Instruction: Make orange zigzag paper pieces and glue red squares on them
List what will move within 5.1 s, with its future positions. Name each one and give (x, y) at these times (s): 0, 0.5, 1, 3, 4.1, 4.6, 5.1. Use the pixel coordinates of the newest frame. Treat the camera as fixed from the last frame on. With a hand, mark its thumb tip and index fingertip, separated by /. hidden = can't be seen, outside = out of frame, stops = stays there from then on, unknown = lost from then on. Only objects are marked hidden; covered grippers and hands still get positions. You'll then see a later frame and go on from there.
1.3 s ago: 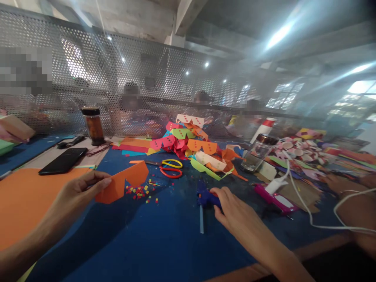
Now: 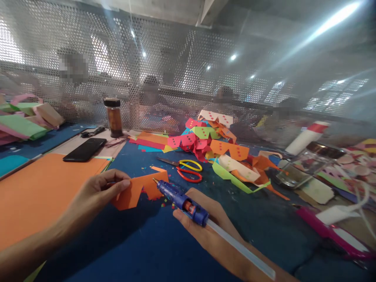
orange zigzag paper piece: (140, 186) (140, 186) (140, 186) (132, 174) hidden hidden (136, 180)
blue hot glue gun: (183, 204) (181, 204) (180, 204) (194, 188) (193, 198) (188, 202) (187, 205)
left hand: (132, 180)/(129, 189) (133, 180)/(130, 188) (133, 180)/(130, 189) (124, 170)/(121, 177) unknown
right hand: (178, 211)/(185, 218) (177, 211)/(187, 219) (175, 209)/(186, 219) (184, 200)/(189, 208) (188, 202)/(199, 212) (180, 209)/(194, 217) (179, 210)/(192, 215)

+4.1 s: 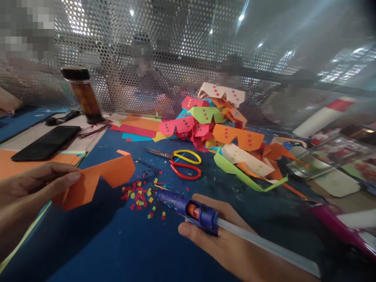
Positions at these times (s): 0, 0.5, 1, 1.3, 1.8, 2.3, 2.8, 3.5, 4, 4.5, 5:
orange zigzag paper piece: hidden hidden (106, 190) (108, 198) (111, 201) (109, 202) (109, 202) (96, 186) (89, 177) (89, 177) (90, 172)
blue hot glue gun: (188, 210) (181, 217) (179, 228) (176, 231) (171, 228) (171, 228) (171, 224) (181, 214) (167, 213) (174, 201) (168, 190)
right hand: (180, 222)/(196, 232) (169, 232)/(189, 240) (166, 240)/(186, 245) (163, 241)/(180, 245) (163, 238)/(172, 240) (163, 235)/(174, 238) (165, 233)/(173, 232) (165, 238)/(178, 241) (156, 235)/(173, 239) (162, 222)/(178, 237) (158, 206)/(170, 217)

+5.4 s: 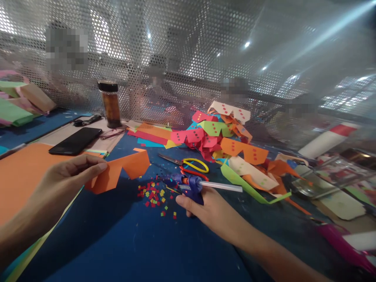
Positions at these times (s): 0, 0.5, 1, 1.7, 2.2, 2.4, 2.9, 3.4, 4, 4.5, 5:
orange zigzag paper piece: (119, 168) (119, 168) (118, 167) (115, 163) (116, 163) (116, 163) (116, 164) (119, 169) (128, 186) (130, 189) (130, 189)
blue hot glue gun: (187, 185) (186, 187) (184, 180) (173, 197) (167, 198) (166, 198) (168, 195) (184, 194) (188, 211) (183, 212) (180, 213)
left hand: (110, 164)/(105, 175) (108, 164)/(103, 177) (108, 163)/(105, 170) (103, 160)/(101, 166) (104, 161)/(102, 168) (105, 160)/(103, 167) (105, 160)/(102, 169) (110, 164)/(105, 176) (121, 178)/(117, 186) (123, 180)/(118, 188) (122, 180)/(117, 189)
right hand: (177, 196)/(182, 205) (177, 199)/(187, 211) (172, 193)/(175, 205) (164, 214)/(166, 220) (157, 214)/(152, 200) (157, 214)/(155, 208) (159, 211)/(160, 215) (172, 212)/(177, 221) (175, 227)/(181, 231) (172, 230)/(182, 229) (171, 225)/(183, 229)

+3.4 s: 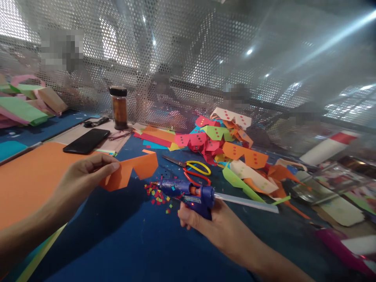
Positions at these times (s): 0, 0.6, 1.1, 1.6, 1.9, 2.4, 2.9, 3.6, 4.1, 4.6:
orange zigzag paper piece: (130, 168) (138, 184) (140, 186) (140, 187) (140, 186) (138, 183) (139, 184) (139, 184) (139, 183) (137, 181)
blue hot glue gun: (189, 193) (194, 207) (188, 209) (186, 210) (186, 210) (185, 212) (184, 212) (183, 212) (182, 212) (189, 210)
left hand: (122, 163)/(116, 174) (133, 176)/(128, 184) (135, 178)/(128, 185) (133, 178)/(128, 186) (132, 177)/(126, 187) (132, 175)/(126, 183) (132, 176)/(126, 184) (133, 176)/(126, 185) (133, 176)/(126, 185) (131, 172)/(124, 183)
right hand: (179, 208)/(182, 218) (182, 220)/(187, 225) (179, 224)/(187, 224) (178, 219)/(189, 225) (179, 221)/(191, 226) (178, 221)/(187, 225) (178, 222)/(189, 225) (178, 220)/(189, 224) (181, 220)/(191, 225) (181, 217)/(195, 229)

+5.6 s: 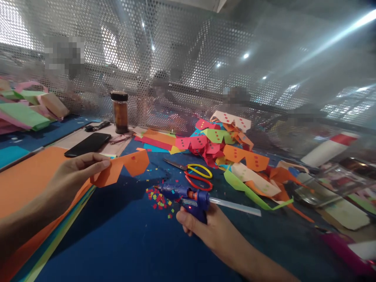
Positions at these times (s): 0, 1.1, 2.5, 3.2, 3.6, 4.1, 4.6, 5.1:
orange zigzag paper piece: (121, 165) (119, 167) (127, 176) (130, 183) stops
blue hot glue gun: (188, 196) (176, 197) (186, 208) (178, 214) stops
left hand: (111, 162)/(108, 170) (110, 162)/(104, 176) (118, 170)/(112, 181) (121, 177)/(115, 187) stops
right hand: (177, 211)/(182, 218) (169, 208)/(167, 205) (175, 220)/(176, 222) (169, 222)/(179, 224) (168, 222)/(176, 221) (169, 223)/(176, 224) (170, 224)/(179, 224) (171, 221)/(181, 225)

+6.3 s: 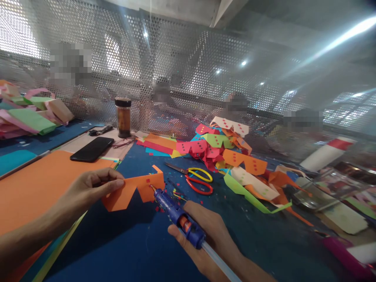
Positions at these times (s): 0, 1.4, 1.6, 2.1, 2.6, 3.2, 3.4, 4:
orange zigzag paper piece: (134, 186) (132, 184) (132, 184) (133, 184) (132, 184) (132, 184) (132, 183) (122, 168)
blue hot glue gun: (179, 218) (179, 219) (179, 219) (179, 218) (179, 218) (180, 218) (184, 213) (189, 195)
left hand: (126, 179)/(120, 190) (124, 177)/(118, 185) (124, 178)/(119, 186) (125, 177)/(118, 186) (124, 177)/(119, 186) (124, 177)/(118, 187) (124, 176)/(118, 186) (115, 167)/(113, 171)
right hand: (173, 227)/(180, 227) (172, 227)/(183, 231) (172, 227)/(181, 230) (172, 226)/(181, 228) (172, 225)/(184, 231) (173, 224)/(183, 230) (175, 220)/(183, 229) (179, 203)/(177, 216)

